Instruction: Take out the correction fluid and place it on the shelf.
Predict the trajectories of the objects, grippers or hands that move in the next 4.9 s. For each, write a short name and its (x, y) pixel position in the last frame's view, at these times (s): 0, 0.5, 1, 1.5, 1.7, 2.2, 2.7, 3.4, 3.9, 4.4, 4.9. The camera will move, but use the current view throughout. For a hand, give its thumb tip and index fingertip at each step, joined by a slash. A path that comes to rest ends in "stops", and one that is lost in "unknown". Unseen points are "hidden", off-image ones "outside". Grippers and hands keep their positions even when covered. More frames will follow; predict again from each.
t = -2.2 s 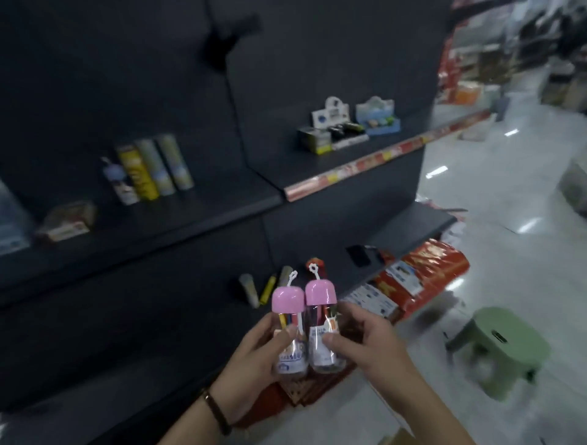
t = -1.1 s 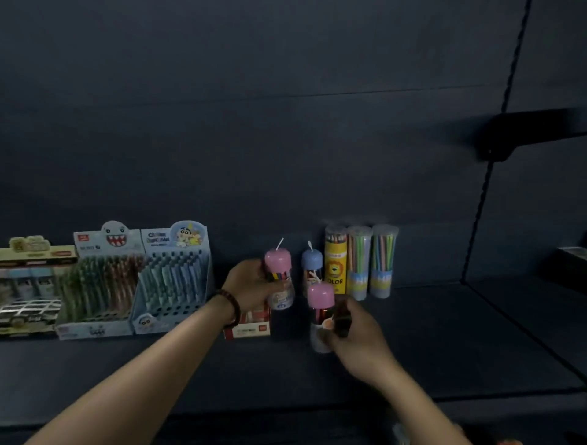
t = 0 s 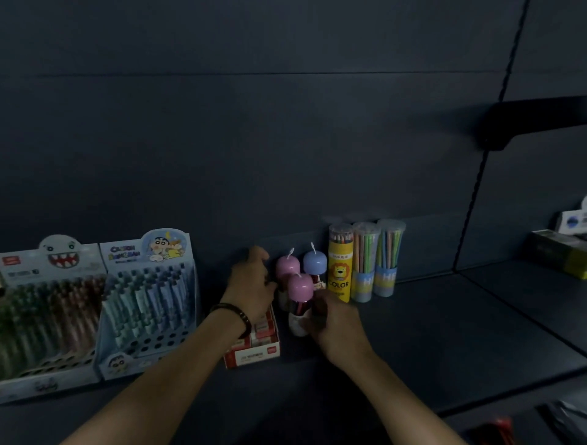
left hand: (269, 284)/(266, 261) (271, 286)/(275, 269) (305, 339)/(294, 343) outside unknown
right hand: (302, 317)/(305, 304) (297, 313)/(300, 307) (328, 339)/(328, 325) outside unknown

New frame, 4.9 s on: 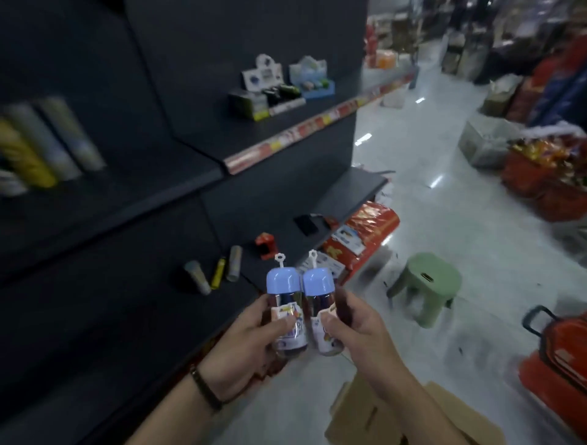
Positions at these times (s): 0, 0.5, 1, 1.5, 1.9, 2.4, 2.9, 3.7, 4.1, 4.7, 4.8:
blue-capped clear bottle: (287, 310) (28, 250) outside outside outside outside outside outside outside hidden hidden
blue-capped clear bottle: (323, 310) (93, 243) (11, 178) (1, 186) outside outside outside outside outside hidden hidden
left hand: (295, 322)/(296, 302) (48, 250)/(55, 242) outside outside outside outside outside outside (34, 241)/(32, 242) (361, 435)/(351, 423) outside
right hand: (323, 317)/(319, 293) (80, 263)/(90, 232) (0, 191)/(4, 165) outside/(17, 198) outside outside outside outside/(3, 189) (75, 238)/(74, 233) outside outside

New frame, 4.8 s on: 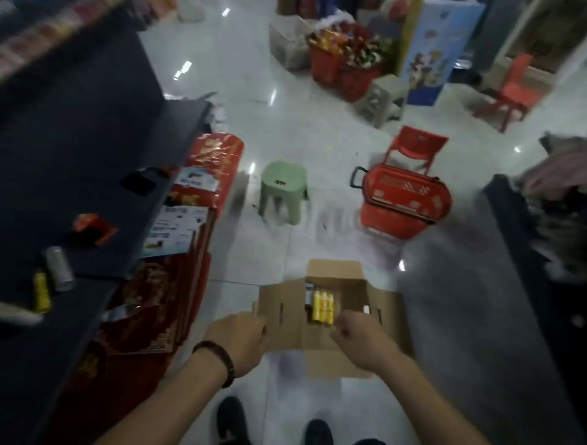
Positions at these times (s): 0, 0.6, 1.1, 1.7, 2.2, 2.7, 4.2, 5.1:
yellow colored pencil tube: (316, 306) (316, 306) (316, 306) (316, 305) (320, 298) (266, 217) outside outside
left hand: (273, 333)/(265, 334) (317, 323)/(318, 317) (308, 329)/(303, 308) (308, 329)/(304, 306) (305, 301)/(296, 295) (264, 220)/(263, 214) outside outside
right hand: (331, 332)/(335, 333) (345, 315)/(346, 315) (319, 313)/(320, 301) (308, 314)/(317, 320) (317, 310)/(318, 313) (271, 235)/(272, 236) outside outside

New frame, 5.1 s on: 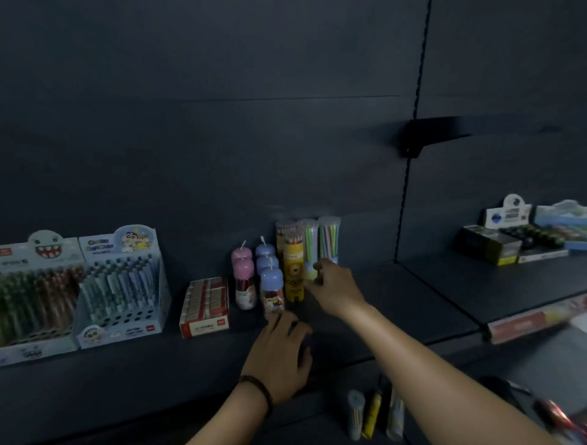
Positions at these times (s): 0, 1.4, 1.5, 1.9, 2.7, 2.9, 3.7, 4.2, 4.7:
yellow colored pencil tube: outside outside outside outside outside outside outside outside (325, 284)
slim yellow colored pencil tube: outside outside outside outside outside outside outside outside (354, 309)
left hand: (310, 347)/(311, 333) outside outside outside outside outside outside outside/(405, 414) (322, 285)/(319, 270)

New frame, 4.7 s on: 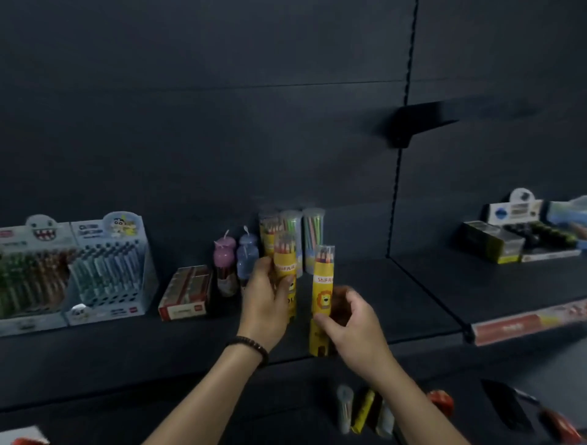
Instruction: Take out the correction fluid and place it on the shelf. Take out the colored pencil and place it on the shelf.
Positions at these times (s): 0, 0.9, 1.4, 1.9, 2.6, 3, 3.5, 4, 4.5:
yellow colored pencil tube: (286, 273) (279, 267) (273, 263) (273, 263) (273, 263) hidden hidden hidden hidden
slim yellow colored pencil tube: (322, 301) (307, 285) (286, 276) (280, 271) (281, 282) stops
left hand: (289, 274)/(286, 259) (282, 297)/(276, 286) (262, 303)/(265, 298) (281, 305)/(286, 290) (287, 336)/(286, 319) outside outside outside outside
right hand: (315, 312)/(320, 298) (302, 298)/(304, 281) (282, 292)/(287, 271) (280, 291)/(281, 273) (314, 319)/(316, 308) outside unknown

